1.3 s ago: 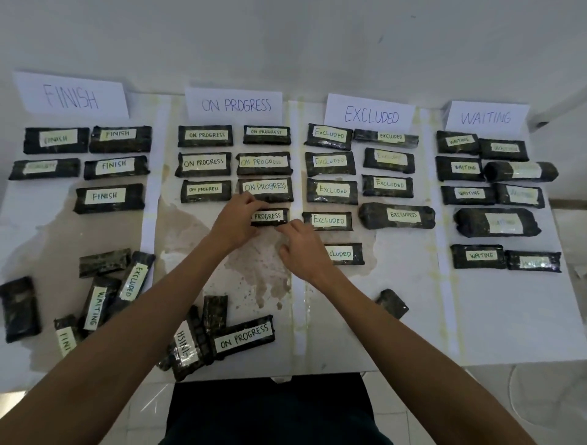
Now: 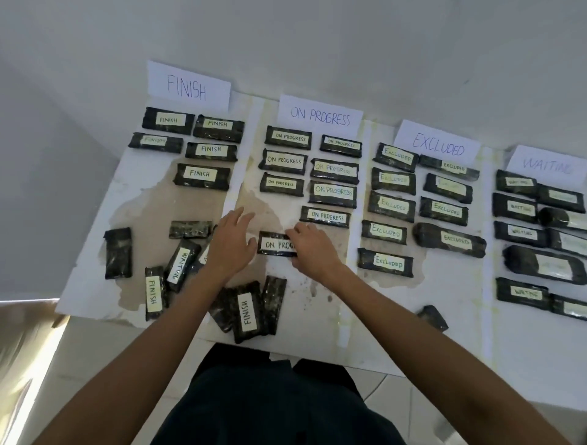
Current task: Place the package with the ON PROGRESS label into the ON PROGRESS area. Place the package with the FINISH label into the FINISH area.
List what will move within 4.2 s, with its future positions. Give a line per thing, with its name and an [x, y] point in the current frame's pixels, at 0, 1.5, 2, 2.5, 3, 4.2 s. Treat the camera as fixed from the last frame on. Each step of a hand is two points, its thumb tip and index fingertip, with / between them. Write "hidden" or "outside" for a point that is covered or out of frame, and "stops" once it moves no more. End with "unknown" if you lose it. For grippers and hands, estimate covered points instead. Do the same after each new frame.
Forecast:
long black package labeled ON PROGRESS: [281, 245] [269, 210] stops
olive-black package labeled ON PROGRESS: [272, 303] [287, 304] [300, 285] [297, 257] [318, 238] [321, 239]
wide black package labeled FINISH: [248, 312] [264, 320] [256, 307] [256, 307] [256, 307] [233, 272]
left hand: [252, 237]/[250, 212] [260, 297]/[262, 270] [283, 293]/[287, 267] [282, 266]/[288, 239] [271, 250]/[276, 227] [241, 279]/[228, 248]
right hand: [295, 255]/[290, 233] [314, 296]/[305, 290] [321, 283]/[318, 288] [307, 268]/[305, 244] [328, 246]/[331, 228] [254, 260]/[257, 248]

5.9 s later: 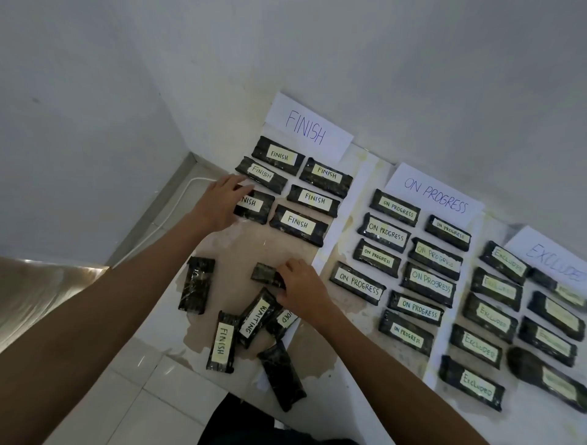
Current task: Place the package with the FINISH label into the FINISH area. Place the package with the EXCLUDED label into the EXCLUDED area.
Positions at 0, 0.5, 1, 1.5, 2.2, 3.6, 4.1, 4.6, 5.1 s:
small olive package labeled FINISH: [270, 275] [281, 271] [284, 253] [284, 247] stops
black package labeled EXCLUDED: [284, 319] [284, 319] [284, 319] [285, 318] [334, 330] [550, 422] [540, 418] stops
left hand: [235, 220]/[249, 185] [261, 286]/[263, 250] [272, 259]/[282, 237] [274, 254]/[285, 229] [328, 329]/[327, 324] [528, 414]/[551, 404] [525, 444]/[538, 428] outside outside/[501, 439]
right hand: [279, 291]/[280, 272] [299, 278]/[288, 276] [313, 267]/[315, 254] [307, 308]/[291, 297] [332, 347]/[347, 326] outside outside outside [520, 444]/[512, 423]

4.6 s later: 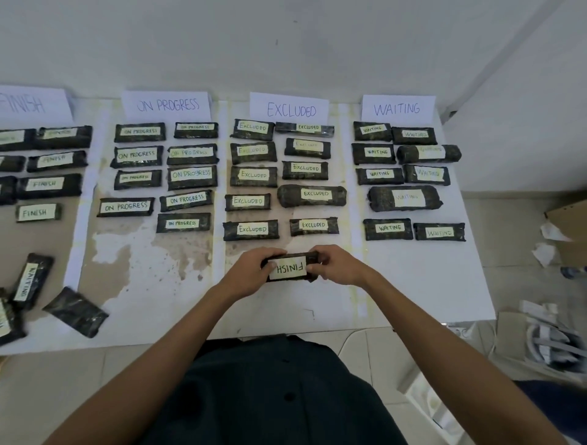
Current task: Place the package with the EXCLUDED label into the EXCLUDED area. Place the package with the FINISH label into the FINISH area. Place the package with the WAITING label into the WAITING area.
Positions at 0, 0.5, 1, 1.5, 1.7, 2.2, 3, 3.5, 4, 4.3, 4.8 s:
large black package labeled FINISH: [290, 267] [237, 266] [119, 260] outside outside outside stops
black package labeled WAITING: [30, 281] [30, 281] [30, 281] [30, 281] [30, 281] [30, 284] [22, 248] [40, 260] [127, 256] [222, 246] [393, 257]
left hand: [273, 260]/[284, 249] [238, 258]/[239, 248] [111, 259]/[95, 250] outside outside outside [23, 261]/[28, 255] [37, 262]/[51, 256] [116, 247]/[129, 234] [192, 247]/[199, 221] [330, 249]/[335, 233]
right hand: [307, 267]/[307, 265] [250, 243]/[250, 233] [140, 244]/[138, 231] [50, 233]/[43, 222] [37, 232]/[29, 226] [46, 272]/[25, 265] [24, 271]/[44, 249] [29, 242]/[32, 213] [157, 251]/[139, 236] [242, 249]/[232, 223] [405, 269]/[401, 246]

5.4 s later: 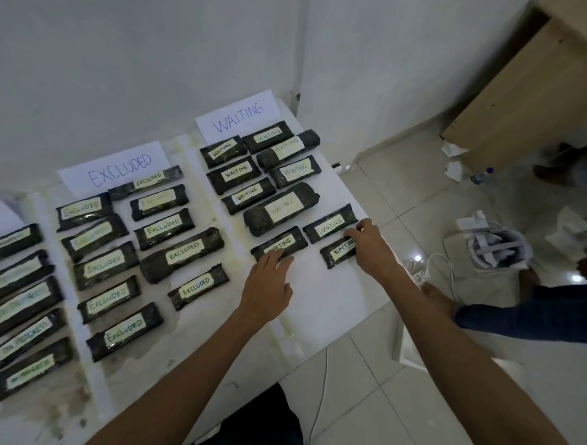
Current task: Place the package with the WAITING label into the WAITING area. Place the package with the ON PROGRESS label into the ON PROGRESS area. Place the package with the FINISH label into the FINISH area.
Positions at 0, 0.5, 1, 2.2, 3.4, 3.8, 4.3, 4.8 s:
left hand: [287, 283]/[288, 255] [256, 291]/[258, 263] [75, 402]/[84, 364] outside outside outside outside outside
right hand: [358, 251]/[347, 234] [338, 262]/[337, 227] [150, 363]/[140, 329] outside outside outside outside outside

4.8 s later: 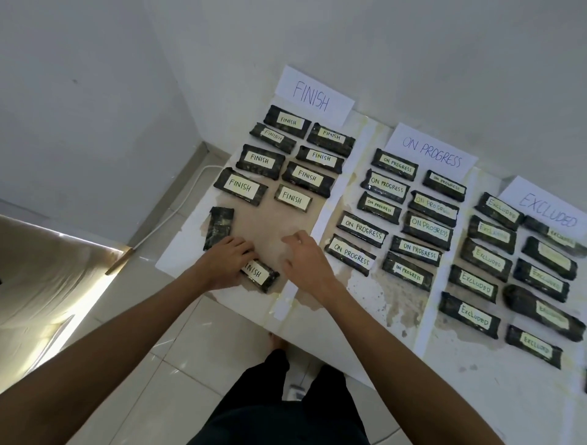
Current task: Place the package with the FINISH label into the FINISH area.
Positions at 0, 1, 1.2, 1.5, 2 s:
slim black package labeled FINISH: [257, 273] [286, 222] stops
left hand: [234, 285]/[250, 265] [268, 228]/[281, 211] [267, 229]/[280, 211] [235, 240]/[222, 215] [218, 246]/[217, 233]
right hand: [288, 256]/[284, 236] [299, 239]/[294, 211] [298, 236]/[295, 213] [294, 239]/[291, 219] [281, 252]/[277, 230]

